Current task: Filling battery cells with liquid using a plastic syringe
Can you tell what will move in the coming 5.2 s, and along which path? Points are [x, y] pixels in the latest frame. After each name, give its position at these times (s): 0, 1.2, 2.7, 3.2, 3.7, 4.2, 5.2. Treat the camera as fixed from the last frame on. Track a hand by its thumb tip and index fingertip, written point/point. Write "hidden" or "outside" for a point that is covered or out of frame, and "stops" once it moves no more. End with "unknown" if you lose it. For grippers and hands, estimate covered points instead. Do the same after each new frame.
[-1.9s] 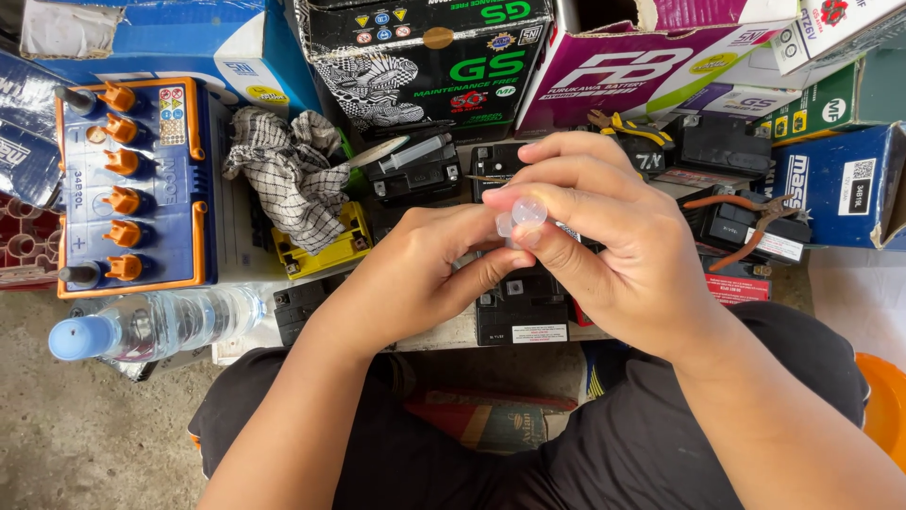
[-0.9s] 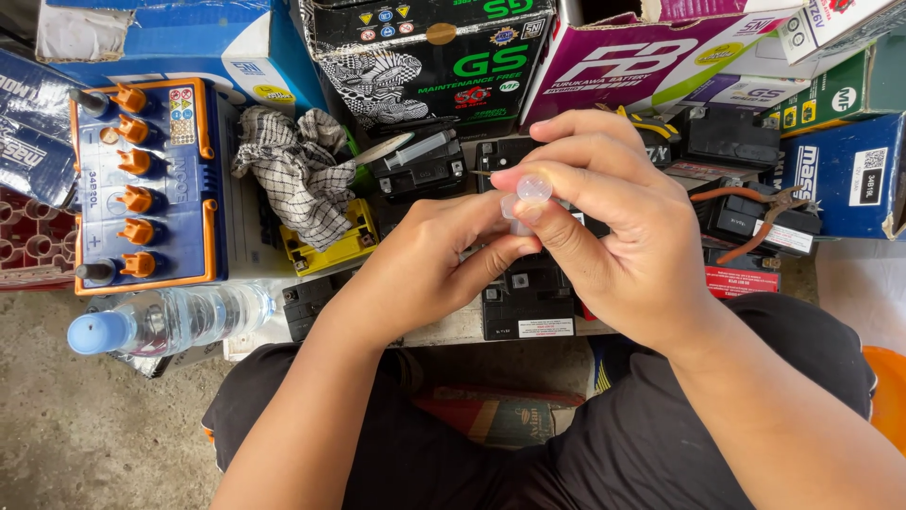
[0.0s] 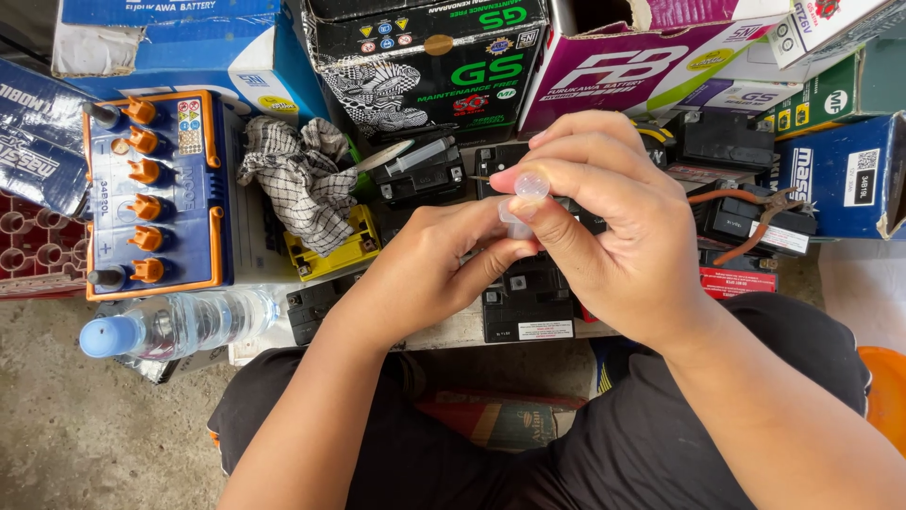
left hand: [524, 254]/[526, 242] [523, 253]/[528, 243] [495, 208]/[543, 184] [498, 217]/[537, 196] [508, 225]/[540, 193] [499, 222]/[537, 182] [501, 225]/[538, 220]
right hand: [513, 205]/[504, 181] [513, 194]/[503, 174] [511, 208]/[510, 186] [511, 212]/[511, 191] [521, 207]/[524, 183] [513, 206]/[505, 180] [507, 201]/[493, 181]

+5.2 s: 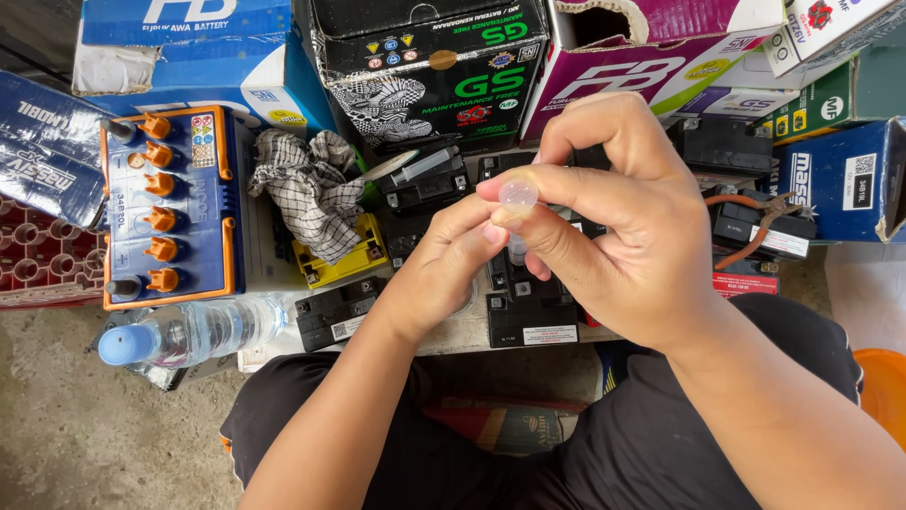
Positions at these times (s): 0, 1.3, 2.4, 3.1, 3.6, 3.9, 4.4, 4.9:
clear plastic syringe with green needle hub: [518, 229] [518, 229] [519, 225] [517, 226] [517, 222] [524, 218] [522, 212] [426, 292]
left hand: [502, 230]/[538, 226] [502, 229]/[540, 223] [501, 227]/[540, 201] [502, 223]/[538, 223] [500, 222]/[540, 211] [504, 220]/[530, 225] [503, 229]/[533, 217] [442, 274]/[477, 247]
right hand: [508, 206]/[495, 188] [506, 199]/[495, 178] [507, 190]/[496, 168] [499, 184]/[490, 167] [498, 173]/[491, 147] [513, 172]/[506, 144] [523, 222]/[538, 112] [554, 285]/[548, 202]

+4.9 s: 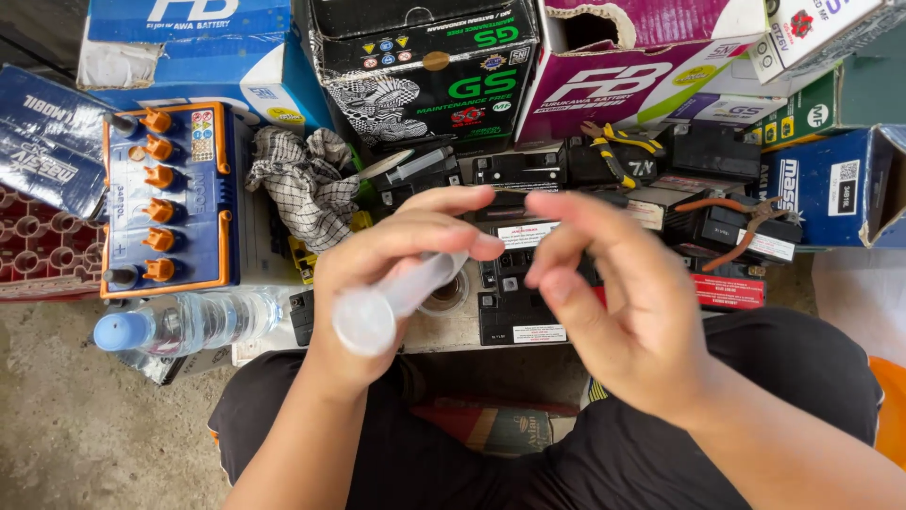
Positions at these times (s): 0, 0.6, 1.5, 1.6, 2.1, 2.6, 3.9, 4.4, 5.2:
clear plastic syringe with green needle hub: [418, 283] [457, 392] [443, 362] [442, 362] [438, 362] [436, 367] [426, 367] [423, 373] [441, 368]
left hand: [433, 267]/[468, 241] [454, 383]/[453, 332] [392, 353]/[373, 300] [380, 348]/[374, 301] [389, 342]/[400, 307] [387, 320]/[394, 289] [385, 317]/[396, 284] [386, 319]/[397, 284] [395, 316]/[402, 282]
right hand: [543, 282]/[539, 202] [497, 447]/[449, 320] [453, 450]/[429, 345] [453, 451]/[429, 353] [443, 453]/[424, 358] [438, 456]/[421, 369] [434, 459]/[414, 376] [433, 459]/[413, 385] [435, 446]/[427, 381]

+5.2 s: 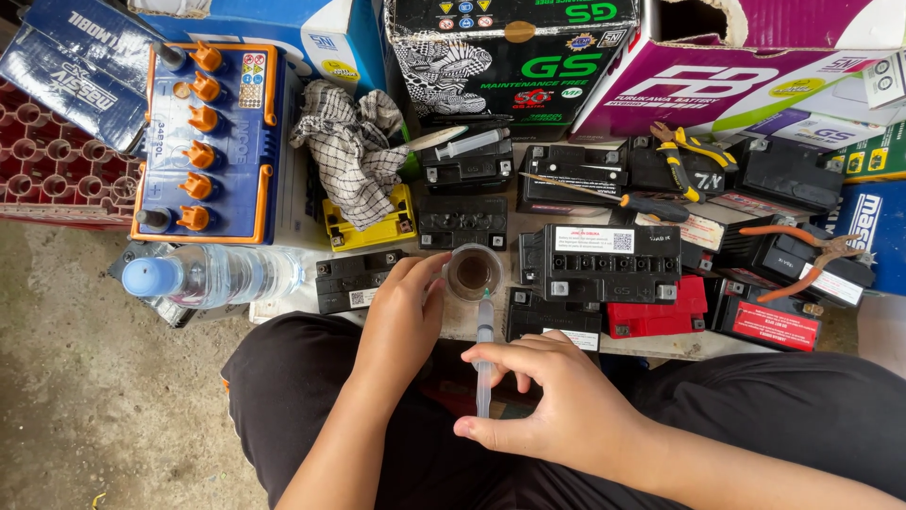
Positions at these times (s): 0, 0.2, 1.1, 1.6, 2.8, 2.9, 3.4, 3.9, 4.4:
clear plastic syringe with green needle hub: [484, 354] [484, 350] [474, 351] [482, 350] [485, 338] [487, 338] [502, 322] [654, 248] [677, 187]
left hand: [436, 292]/[449, 258] [437, 294]/[448, 261] [435, 294]/[448, 262] [436, 294]/[447, 261] [439, 293]/[449, 263] [442, 291]/[448, 260] [442, 276]/[450, 250] [464, 269]/[470, 237] [571, 179]/[586, 123]
right hand: [471, 433]/[468, 365] [471, 432]/[466, 362] [468, 440]/[459, 376] [469, 428]/[466, 374] [475, 392]/[472, 368] [478, 394]/[474, 368] [521, 376]/[496, 338] [692, 256]/[650, 220] [713, 156]/[654, 141]

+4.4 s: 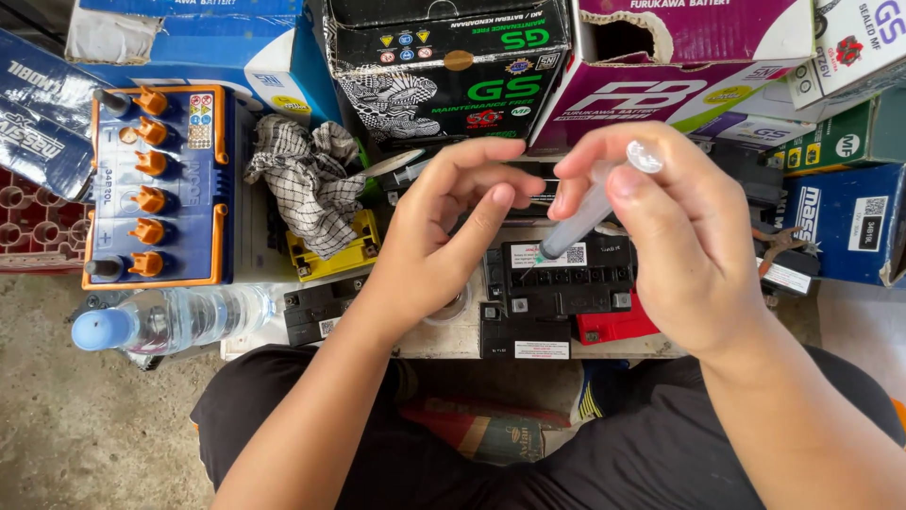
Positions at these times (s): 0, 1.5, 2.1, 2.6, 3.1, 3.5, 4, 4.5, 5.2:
clear plastic syringe with green needle hub: [595, 207] [524, 242] [541, 233] [537, 217] [530, 233] [535, 223] [539, 216] [540, 220] [545, 222]
left hand: [506, 203]/[514, 148] [513, 233]/[533, 177] [521, 279]/[547, 225] [520, 260]/[541, 232] [519, 270]/[542, 231] [526, 261]/[541, 240] [532, 257]/[545, 221] [533, 256]/[547, 233] [537, 259]/[550, 252]
right hand: [620, 177]/[570, 165] [517, 254]/[493, 232] [546, 237]/[521, 213] [531, 225]/[516, 194] [527, 243]/[507, 214] [527, 222]/[511, 196] [538, 214]/[523, 184] [541, 207]/[524, 181] [544, 206]/[533, 184]

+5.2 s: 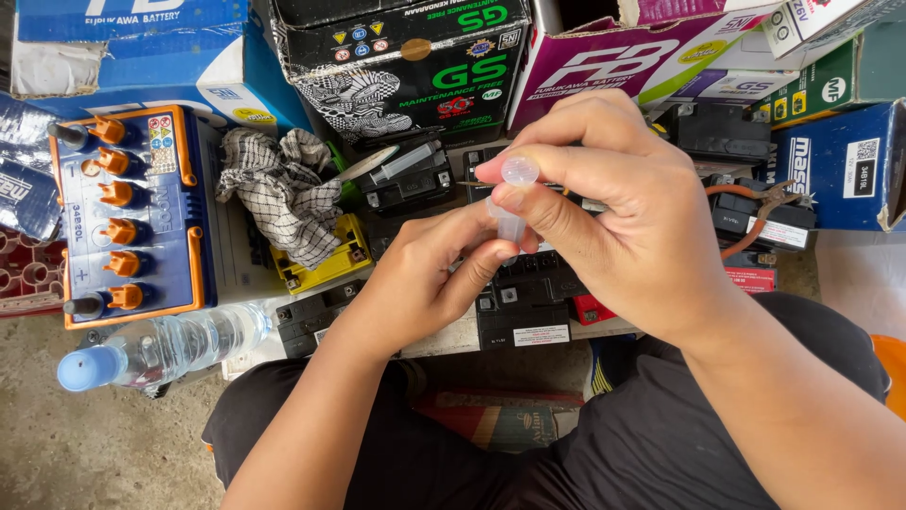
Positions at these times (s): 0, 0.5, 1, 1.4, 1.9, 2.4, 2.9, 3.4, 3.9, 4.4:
clear plastic syringe with green needle hub: [510, 215] [504, 215] [505, 217] [503, 219] [500, 230] [502, 239] [504, 235] [505, 235] stops
left hand: [509, 253]/[522, 245] [514, 258]/[526, 207] [520, 250]/[525, 223] [520, 252]/[525, 237] [514, 263]/[520, 241] [513, 269]/[517, 241] [517, 268]/[524, 238] [517, 266]/[522, 245] [522, 267]/[525, 250] [521, 267]/[524, 254]
right hand: [502, 200]/[489, 178] [495, 204]/[483, 180] [495, 204]/[485, 183] [494, 203]/[484, 178] [495, 221]/[480, 202] [491, 232]/[479, 214] [495, 230]/[477, 205] [495, 226]/[477, 195] [501, 219]/[482, 189] [506, 210]/[481, 184]

